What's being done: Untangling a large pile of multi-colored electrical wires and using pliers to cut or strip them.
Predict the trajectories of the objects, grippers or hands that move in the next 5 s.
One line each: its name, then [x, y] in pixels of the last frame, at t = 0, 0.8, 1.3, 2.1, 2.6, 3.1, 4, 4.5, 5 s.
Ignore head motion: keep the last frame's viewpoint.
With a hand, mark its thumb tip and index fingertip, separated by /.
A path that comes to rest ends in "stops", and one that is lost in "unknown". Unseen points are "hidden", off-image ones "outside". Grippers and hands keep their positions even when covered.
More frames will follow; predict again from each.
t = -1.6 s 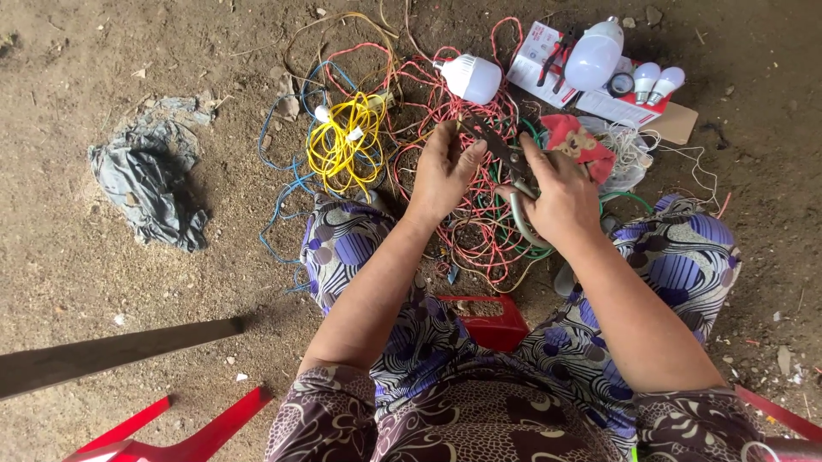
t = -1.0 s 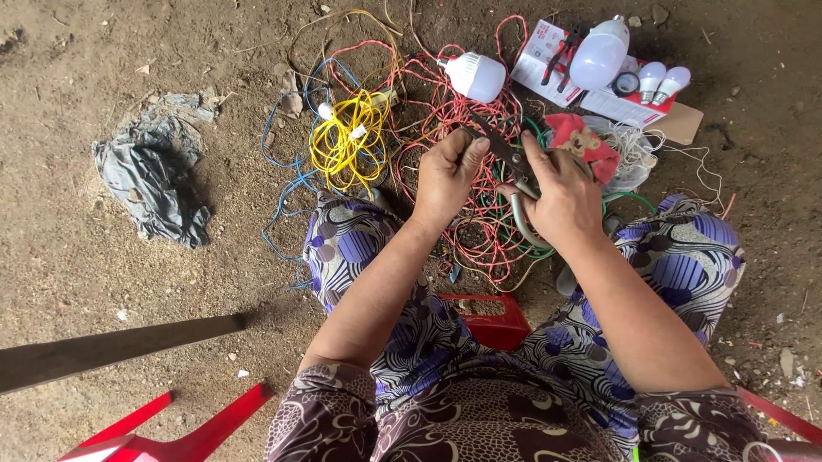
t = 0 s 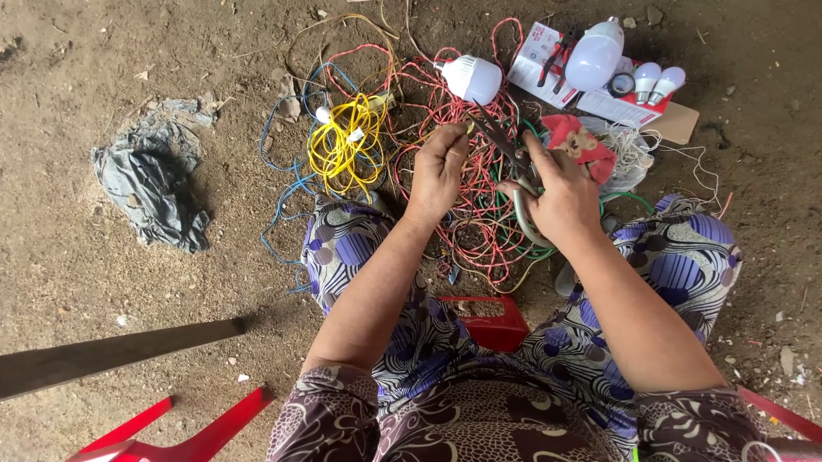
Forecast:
metal shears with gray-green handles: [519, 159] [513, 159] [508, 164] [508, 164] [520, 147] [503, 167] stops
tan electrical wire: [467, 128] [459, 129] [457, 125] [460, 129] [501, 159] [447, 141] [447, 138] [455, 137] [454, 132]
left hand: [464, 135]/[471, 136] [458, 137]/[460, 138] [450, 135]/[458, 134] [461, 140]/[469, 137] [499, 175]/[506, 171] [448, 150]/[454, 152] [466, 145]/[464, 149] stops
right hand: [502, 185]/[525, 131] [502, 186]/[525, 131] [495, 190]/[512, 137] [507, 193]/[514, 138] [523, 177]/[532, 130] [510, 197]/[510, 141] [507, 193]/[503, 134] stops

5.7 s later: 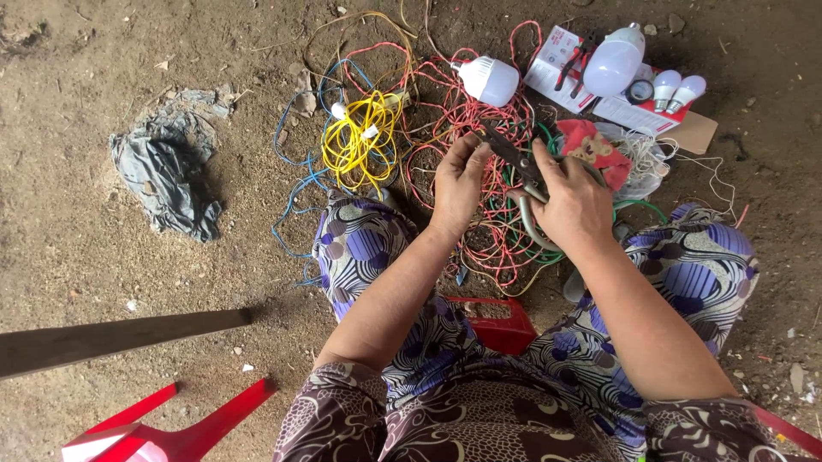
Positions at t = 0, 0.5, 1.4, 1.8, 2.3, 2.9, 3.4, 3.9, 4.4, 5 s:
tan electrical wire: [480, 136] [480, 137] [478, 136] [480, 137] [479, 141] [478, 135] [484, 134] [479, 142] [472, 148] [496, 148]
left hand: [488, 143]/[492, 148] [484, 149]/[493, 148] [504, 148]/[500, 146] [497, 152]/[494, 152] [500, 151]/[496, 151] [498, 149]/[488, 131] [498, 144]/[501, 148] [493, 152]/[494, 145] [486, 157]/[487, 148] [501, 157]/[495, 141]

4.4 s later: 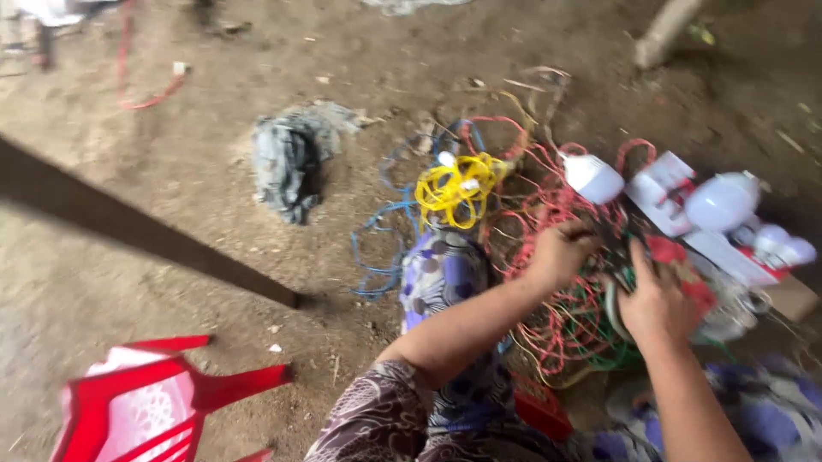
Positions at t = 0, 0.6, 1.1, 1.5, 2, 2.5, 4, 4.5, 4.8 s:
metal shears with gray-green handles: [618, 254] [643, 266] [645, 260] [644, 263] [640, 263] [646, 264] [634, 261] [667, 253] [637, 262]
tan electrical wire: [588, 228] [616, 235] [611, 233] [611, 237] [605, 236] [602, 230] [601, 217] [610, 228] [598, 221]
left hand: [600, 241]/[602, 233] [619, 245]/[617, 229] [618, 248]/[618, 237] [616, 250]/[617, 240] [613, 253]/[614, 241] [601, 245]/[606, 243] [595, 224]/[595, 219] [607, 235]/[609, 235] [595, 228]/[597, 225]
right hand: [608, 280]/[636, 241] [610, 282]/[656, 240] [613, 296]/[662, 233] [624, 286]/[659, 234] [611, 285]/[651, 238] [618, 291]/[656, 241] [607, 293]/[646, 247] [626, 282]/[681, 242] [637, 298]/[646, 243]

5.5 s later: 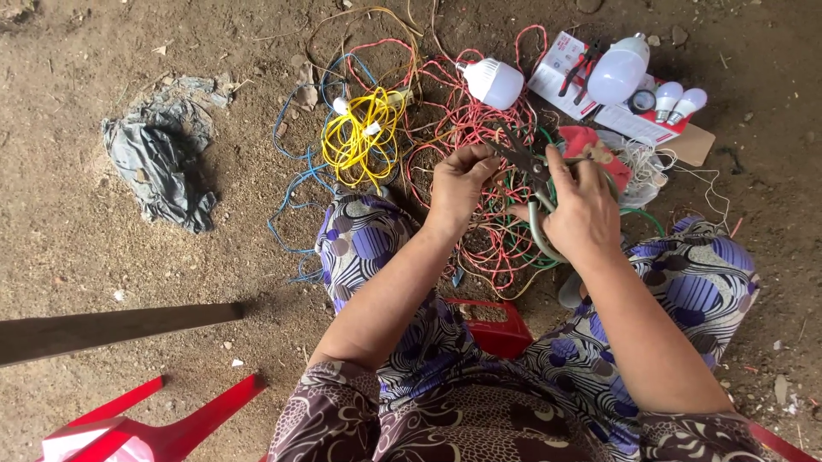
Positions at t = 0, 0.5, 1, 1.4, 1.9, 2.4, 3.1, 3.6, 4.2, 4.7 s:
metal shears with gray-green handles: [537, 169] [539, 171] [538, 170] [547, 161] [531, 172] [541, 166] [535, 169] [537, 175] [559, 163] [583, 164]
tan electrical wire: [495, 148] [486, 138] [496, 142] [505, 144] [492, 141] [510, 153] [509, 169] [500, 148] [554, 215] [525, 172]
left hand: [497, 158]/[496, 151] [484, 152]/[485, 138] [493, 156]/[494, 146] [500, 161]/[503, 149] [488, 157]/[491, 147] [507, 166]/[509, 153] [505, 169]/[507, 157] [496, 163]/[500, 151] [546, 215]/[563, 209] [522, 176]/[525, 173]
right hand: [526, 201]/[549, 144] [514, 219]/[548, 153] [516, 214]/[546, 150] [536, 193]/[564, 142] [530, 214]/[539, 150] [529, 203]/[554, 147] [532, 213]/[542, 150] [519, 217]/[544, 153] [568, 193]/[573, 140] [548, 188]/[565, 157]

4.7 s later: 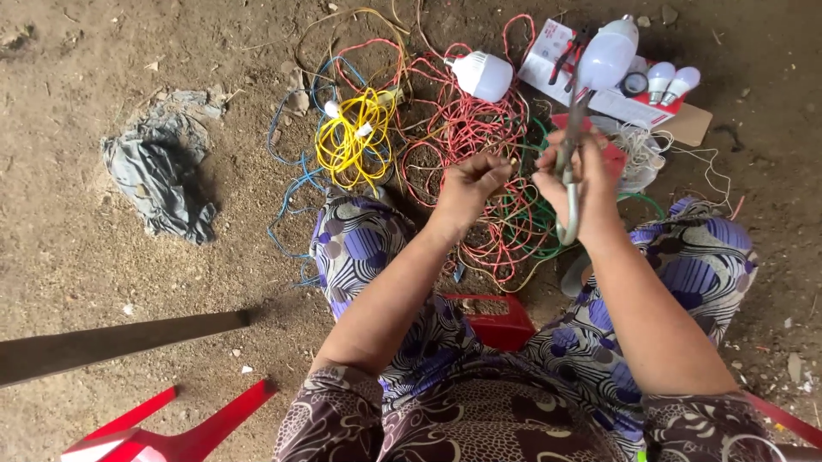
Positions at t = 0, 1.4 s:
metal shears with gray-green handles: [568, 151] [611, 157]
tan electrical wire: [511, 163] [568, 182]
left hand: [508, 167]/[511, 164] [556, 190]/[566, 200]
right hand: [534, 178]/[549, 146] [572, 176]/[577, 152]

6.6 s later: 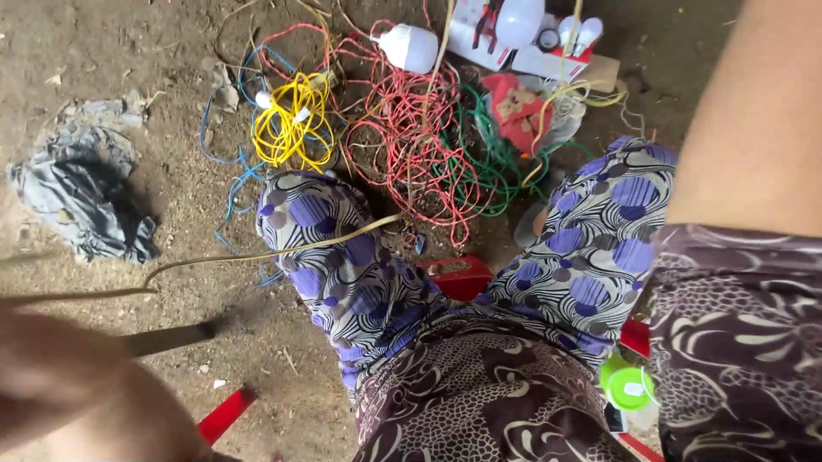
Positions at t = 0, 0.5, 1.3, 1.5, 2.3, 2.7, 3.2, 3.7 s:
metal shears with gray-green handles: hidden hidden [557, 60] [536, 57] [480, 109] [478, 100] [454, 103] [444, 106]
tan electrical wire: [244, 258] [266, 265] [219, 190] [392, 168] [435, 55] [430, 53] [408, 65] [395, 67]

